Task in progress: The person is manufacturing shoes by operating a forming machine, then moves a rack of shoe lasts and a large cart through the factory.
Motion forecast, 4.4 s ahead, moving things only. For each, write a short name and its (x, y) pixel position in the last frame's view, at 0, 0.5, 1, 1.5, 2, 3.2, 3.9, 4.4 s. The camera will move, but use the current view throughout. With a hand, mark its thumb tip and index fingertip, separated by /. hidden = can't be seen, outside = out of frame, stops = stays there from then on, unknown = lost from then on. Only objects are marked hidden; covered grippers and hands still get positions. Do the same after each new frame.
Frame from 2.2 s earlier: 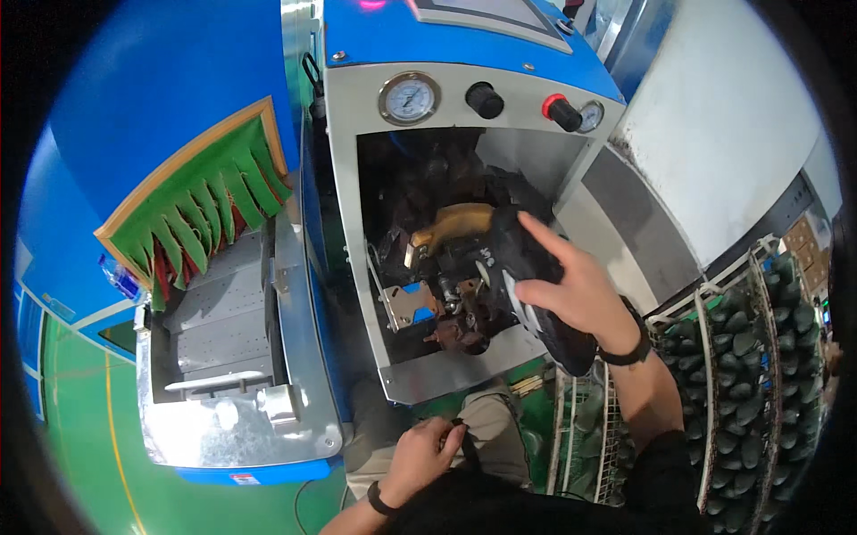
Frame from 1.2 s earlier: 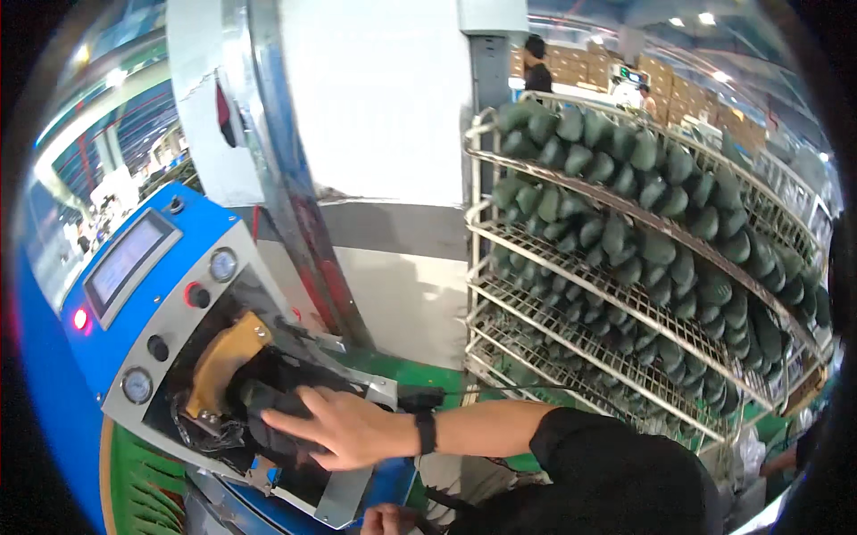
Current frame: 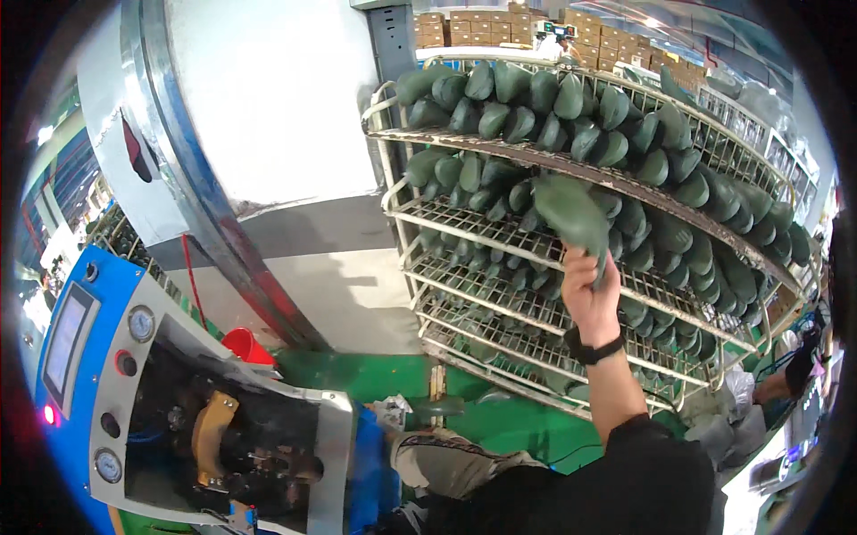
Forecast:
black sneaker with white logo: hidden hidden hidden outside outside (258, 434) (248, 443) (403, 511)
right hand: (602, 238)/(572, 230) (577, 214)/(572, 202) (403, 368)/(407, 381) (415, 436)/(413, 430) outside/(281, 497) (255, 443)/(216, 416) (252, 447)/(204, 413) (427, 513)/(371, 488)

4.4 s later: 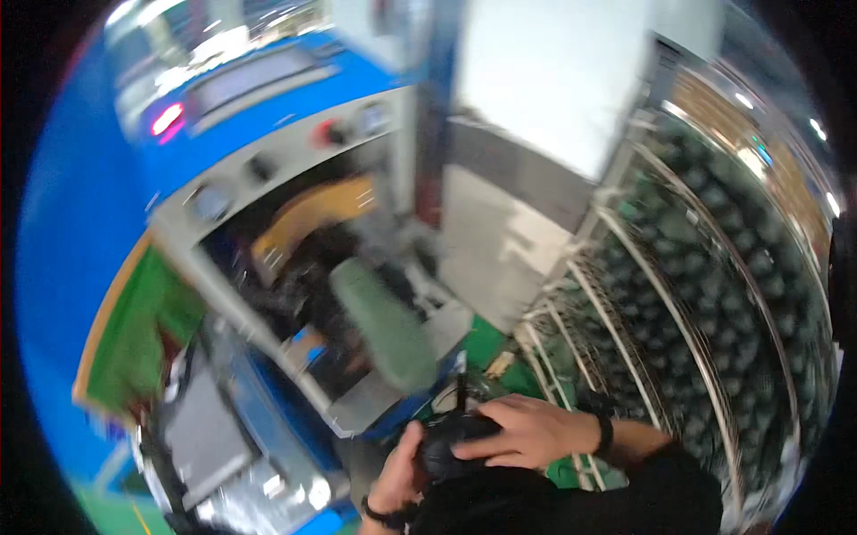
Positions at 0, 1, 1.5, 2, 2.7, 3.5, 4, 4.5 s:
black sneaker with white logo: (163, 488) (163, 488) (163, 488) outside hidden hidden hidden hidden
black sneaker with white logo: (455, 444) (468, 444) (268, 482) (190, 521) hidden hidden hidden hidden
green shoe last: (386, 325) (717, 266) hidden hidden hidden hidden hidden hidden
black sneaker with white logo: (183, 374) (183, 374) (183, 374) (183, 374) (183, 374) (193, 379) (330, 453) (469, 390)
left hand: (414, 422)/(449, 423) (436, 462)/(430, 455) outside/(253, 531) outside unknown
right hand: (482, 458)/(461, 405) (730, 272)/(723, 256) unknown

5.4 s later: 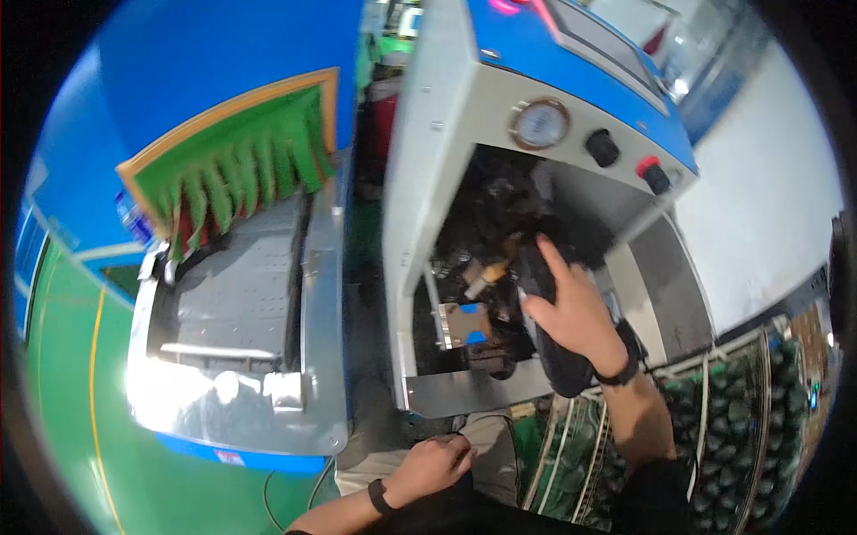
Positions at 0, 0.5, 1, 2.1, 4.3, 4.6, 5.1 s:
black sneaker with white logo: (554, 318) (566, 307) (582, 316) (431, 476) (163, 366) stops
black sneaker with white logo: hidden hidden hidden hidden (212, 240) (264, 277) (466, 388)
left hand: (473, 452)/(466, 449) (493, 459)/(481, 456) (636, 287)/(638, 242) (455, 480)/(441, 472) (189, 270)/(184, 266) (255, 261)/(256, 261) (433, 450)/(432, 433)
right hand: (532, 302)/(547, 238) (545, 308)/(584, 243) (540, 323)/(576, 280) (508, 329)/(506, 308) (599, 426)/(603, 415) (497, 419)/(496, 408) (468, 438)/(476, 381)

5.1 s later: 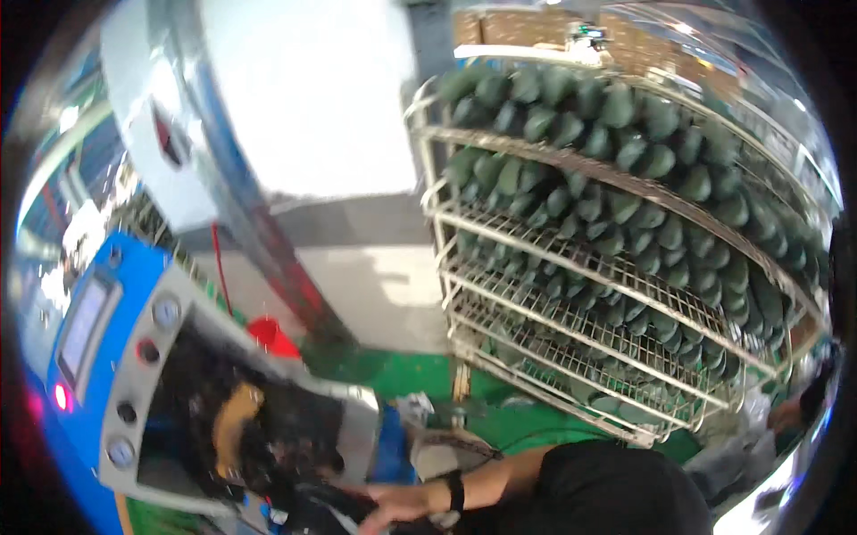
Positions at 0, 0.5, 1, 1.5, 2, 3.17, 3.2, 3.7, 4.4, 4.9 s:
black sneaker with white logo: (328, 512) (404, 481) (281, 433) (275, 436) (350, 448) (459, 492) (463, 491) (439, 504) hidden hidden
green shoe last: hidden (358, 493) (328, 479) (298, 462) (267, 443) (673, 259) (678, 257) (665, 223) hidden hidden
left hand: outside (447, 534)/outside (332, 493)/(349, 503) (330, 487)/(347, 488) (356, 508)/(373, 484) (437, 521)/(440, 513) (441, 520)/(444, 512) (427, 525)/(423, 518) unknown
right hand: (366, 531)/(330, 499) (390, 469)/(364, 465) (269, 444)/(229, 407) (261, 435)/(219, 405) (389, 472)/(353, 447) (689, 287)/(668, 271) (691, 279)/(672, 263) (687, 220)/(666, 217) (499, 288)/(494, 296) (380, 467)/(382, 465)

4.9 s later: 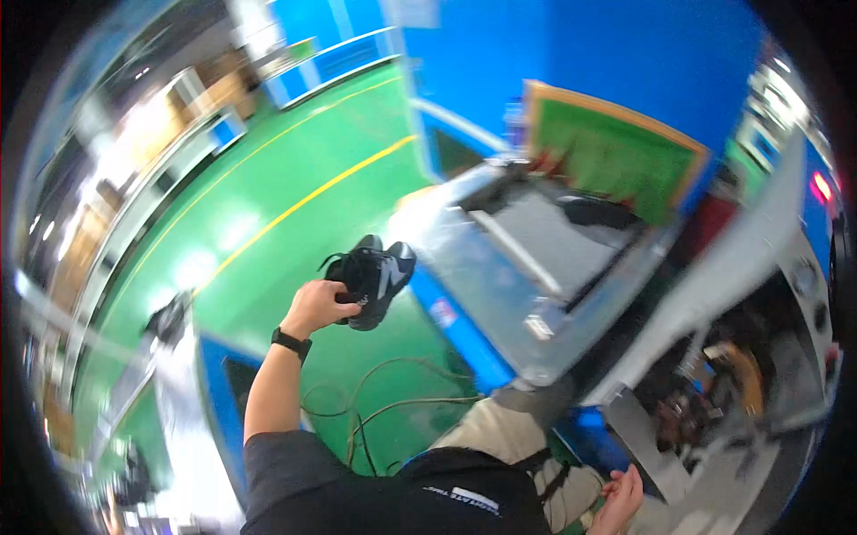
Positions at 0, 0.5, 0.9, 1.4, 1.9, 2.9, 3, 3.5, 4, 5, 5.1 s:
black sneaker with white logo: (355, 267) (155, 409) hidden hidden hidden hidden hidden hidden hidden hidden hidden
black sneaker with white logo: (379, 284) (157, 400) hidden hidden hidden hidden hidden hidden hidden hidden hidden
black sneaker with white logo: (597, 213) (597, 213) (597, 213) (605, 226) (506, 262) (518, 279) (519, 277) (512, 281) stops
black sneaker with white logo: hidden hidden hidden hidden hidden hidden hidden (527, 175) (507, 186) (484, 257) (484, 258)
left hand: (353, 309)/(339, 297) (135, 404)/(133, 407) (437, 263)/(440, 234) (576, 240)/(576, 218) (480, 304)/(496, 287) (508, 289)/(508, 272) (506, 282)/(508, 266) (534, 186)/(526, 170) (478, 216)/(471, 199) (464, 266)/(464, 257) (463, 267)/(463, 258)
right hand: (632, 473)/(628, 469) (583, 442)/(578, 437) (599, 485)/(601, 480) (578, 499)/(583, 497) (577, 474)/(586, 468) (549, 464)/(558, 458) (550, 462)/(560, 456) (553, 473)/(563, 472) (551, 472)/(559, 468) (541, 492)/(555, 486) (542, 493)/(556, 486)

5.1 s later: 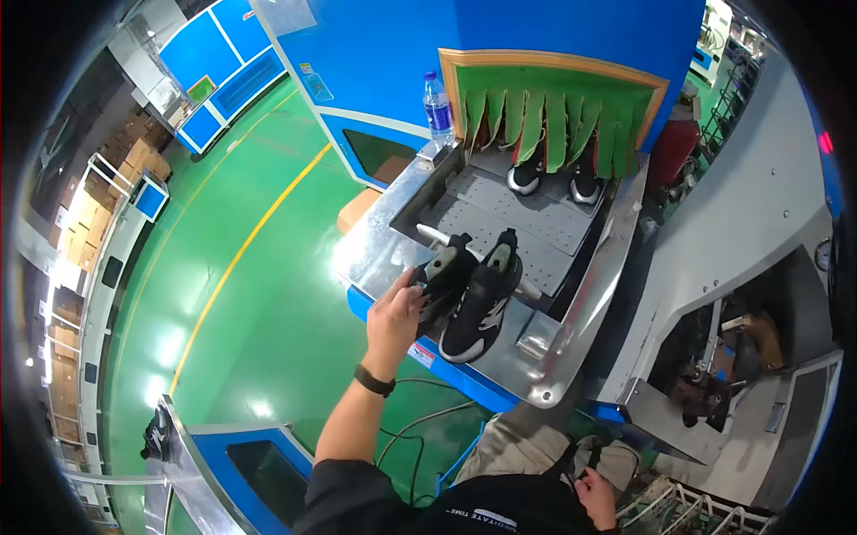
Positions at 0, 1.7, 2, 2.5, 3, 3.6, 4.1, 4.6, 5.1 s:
left hand: (420, 300)/(417, 291) (524, 390)/(505, 366) (642, 443)/(638, 416) (659, 443)/(661, 423) outside unknown
right hand: (577, 483)/(588, 470) (614, 515)/(612, 518) outside outside outside unknown

